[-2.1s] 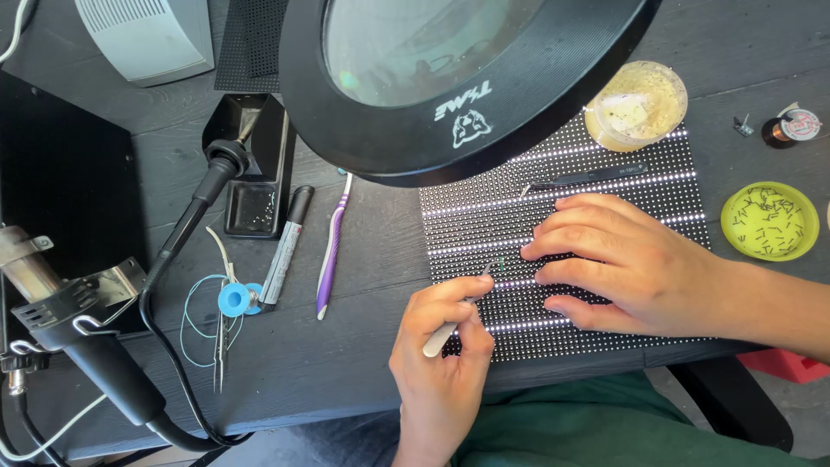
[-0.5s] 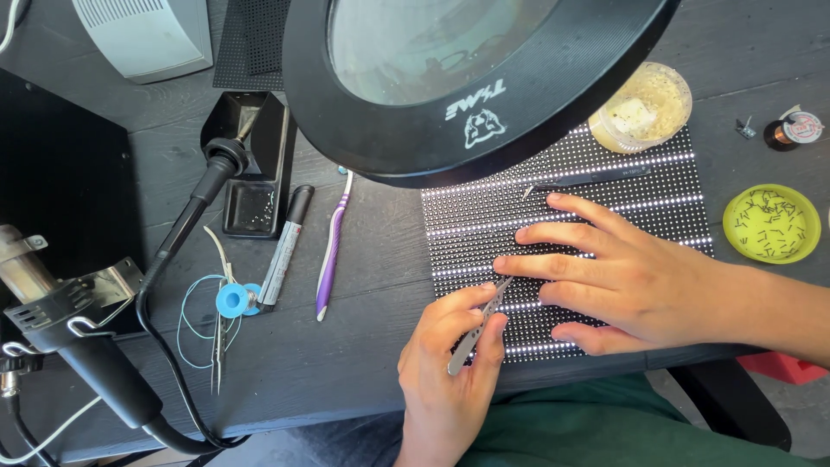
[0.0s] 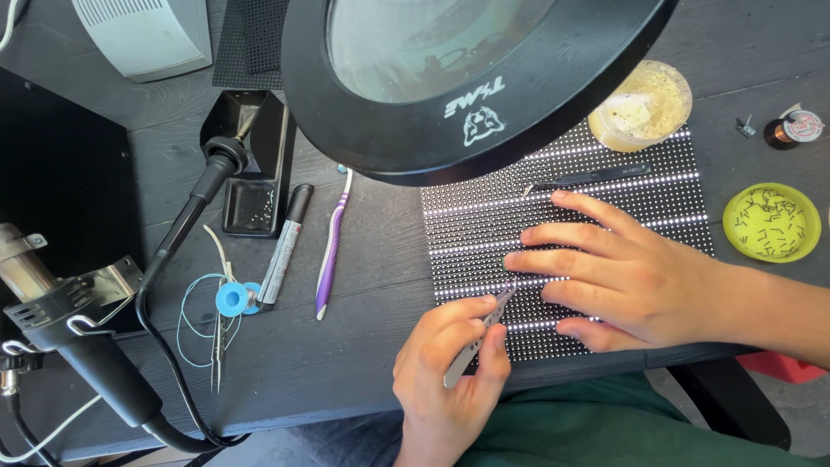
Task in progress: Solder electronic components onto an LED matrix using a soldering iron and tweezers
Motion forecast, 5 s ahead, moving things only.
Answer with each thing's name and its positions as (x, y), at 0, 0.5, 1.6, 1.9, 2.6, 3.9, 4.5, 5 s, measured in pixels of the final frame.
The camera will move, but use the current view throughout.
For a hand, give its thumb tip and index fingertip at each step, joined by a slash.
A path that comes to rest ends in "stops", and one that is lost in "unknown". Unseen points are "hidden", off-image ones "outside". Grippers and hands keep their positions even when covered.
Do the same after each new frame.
curved silver tweezers: (477, 337) (486, 326) (487, 322) (489, 327) (489, 322) (399, 273) (400, 275) (397, 258)
left hand: (500, 331)/(479, 328) (500, 328)/(486, 319) (500, 325)/(488, 314) (502, 332)/(490, 320) (500, 327)/(489, 317) (379, 321)/(379, 299) (387, 316)/(381, 295) (397, 343)/(369, 294)
right hand: (553, 330)/(553, 297) (555, 320)/(557, 289) (556, 323)/(555, 295) (556, 325)/(556, 293) (554, 323)/(553, 296) (627, 248)/(613, 231) (579, 277)/(586, 253) (629, 281)/(619, 253)

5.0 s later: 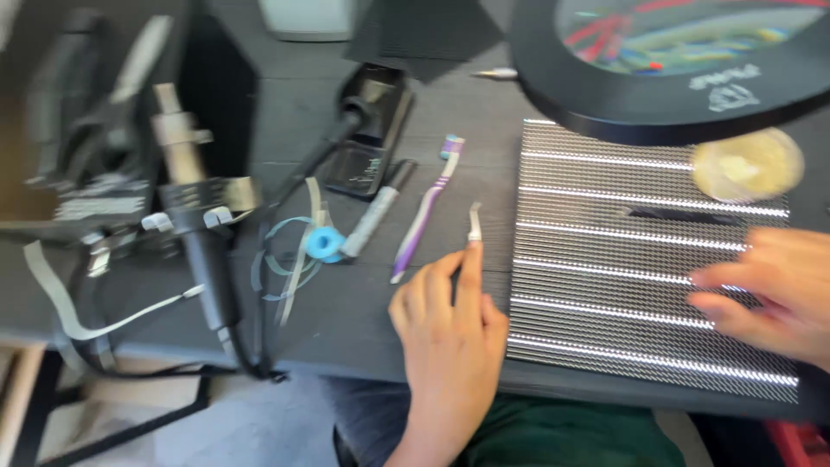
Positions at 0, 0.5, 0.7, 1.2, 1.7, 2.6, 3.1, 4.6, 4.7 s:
black soldering iron: (324, 147) (324, 147) (316, 150) (389, 284) (567, 356) (569, 352) (568, 339) (578, 324) (575, 325)
left hand: (482, 302)/(476, 247) (326, 232)/(304, 195) (314, 181)/(295, 144) (406, 386)/(399, 338) (558, 367)/(587, 361) (581, 356)/(604, 358) (573, 342)/(594, 344) (595, 340)/(594, 315) (593, 338)/(592, 314)

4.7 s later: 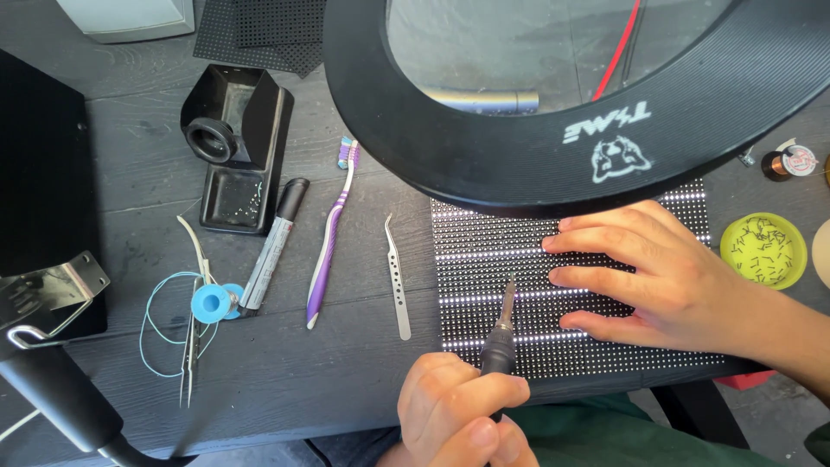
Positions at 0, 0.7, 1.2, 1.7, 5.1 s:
black soldering iron: (497, 362) (497, 362) (496, 368) (499, 371) (361, 370)
left hand: (498, 433)/(489, 413) (495, 432)/(490, 416) (485, 435)/(485, 425) (495, 438)/(492, 429) (337, 403)/(322, 398)
right hand: (559, 326)/(558, 282) (559, 325)/(557, 281) (561, 324)/(558, 279) (563, 326)/(559, 280) outside

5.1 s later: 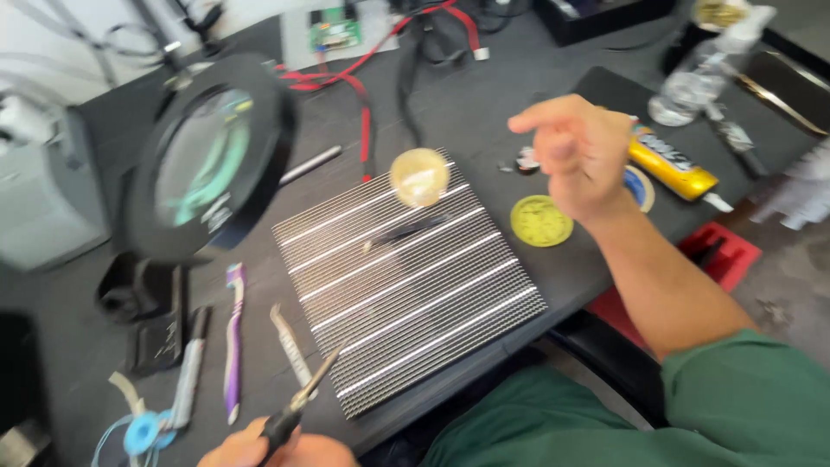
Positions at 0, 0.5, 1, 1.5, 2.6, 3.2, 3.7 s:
black soldering iron: (275, 433) outside outside outside outside (274, 434) (282, 431)
blue solder spool: (148, 432) (148, 432) (148, 432) (148, 432) (352, 317) (417, 326) (419, 327)
left hand: (255, 466)/outside outside outside outside outside outside outside/(228, 466)
right hand: (564, 144)/(517, 125) (439, 295)/(432, 274) (466, 263)/(452, 247) outside/(205, 459) (328, 368)/(285, 322) (395, 356)/(379, 319) (398, 355)/(382, 322)

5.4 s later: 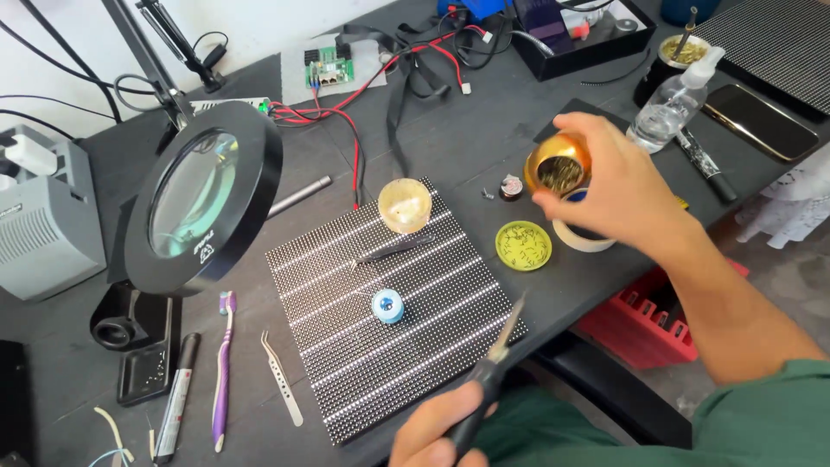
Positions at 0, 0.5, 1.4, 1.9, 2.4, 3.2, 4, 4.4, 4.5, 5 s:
black soldering iron: (480, 392) (495, 350) (382, 418) outside outside (276, 448) stops
blue solder spool: (388, 306) (388, 306) (388, 306) (388, 306) (389, 317) (407, 355) stops
gold tip cleaner pot with brass wool: (559, 166) (514, 256) (485, 169) (467, 148) (443, 160) stops
left hand: (491, 451)/(467, 394) (506, 363)/(488, 357) outside/(366, 451) outside outside outside stops
right hand: (538, 201)/(554, 127) (502, 297)/(502, 213) (475, 209)/(462, 145) (456, 161)/(455, 103) (367, 340)/(344, 312) (388, 361)/(368, 341) (388, 361)/(371, 343) (389, 363)/(371, 345) (390, 363)/(373, 345) (392, 359)/(372, 338)

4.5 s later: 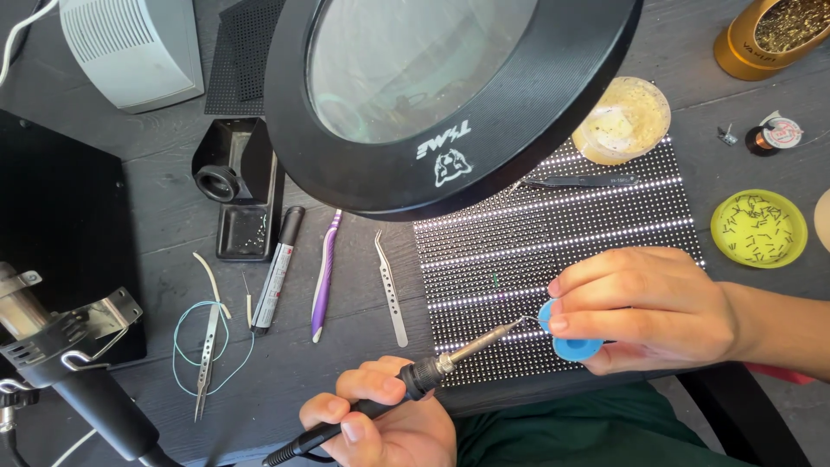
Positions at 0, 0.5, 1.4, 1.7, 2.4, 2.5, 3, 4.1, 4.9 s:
black soldering iron: (402, 388) (400, 389) (482, 398) (488, 400) (456, 382) (452, 377) (460, 356) (459, 340) (458, 340)
blue solder spool: (571, 331) (572, 325) (551, 277) (550, 280) (548, 267) (548, 267) (561, 265) (569, 267) (584, 281)
left hand: (350, 422)/(346, 407) (349, 422)/(343, 408) (493, 417)/(505, 414) (494, 437)/(516, 413) outside/(497, 390) (472, 459)/(493, 386) (462, 418)/(499, 364) (460, 405)/(497, 357) (473, 407)/(496, 357)
right hand: (582, 358)/(560, 323) (586, 353)/(561, 313) (529, 296)/(527, 258) (525, 300)/(521, 265) (510, 289)/(500, 255) (509, 287)/(500, 254) (533, 286)/(514, 240) (552, 297)/(531, 244) (591, 293)/(557, 270)

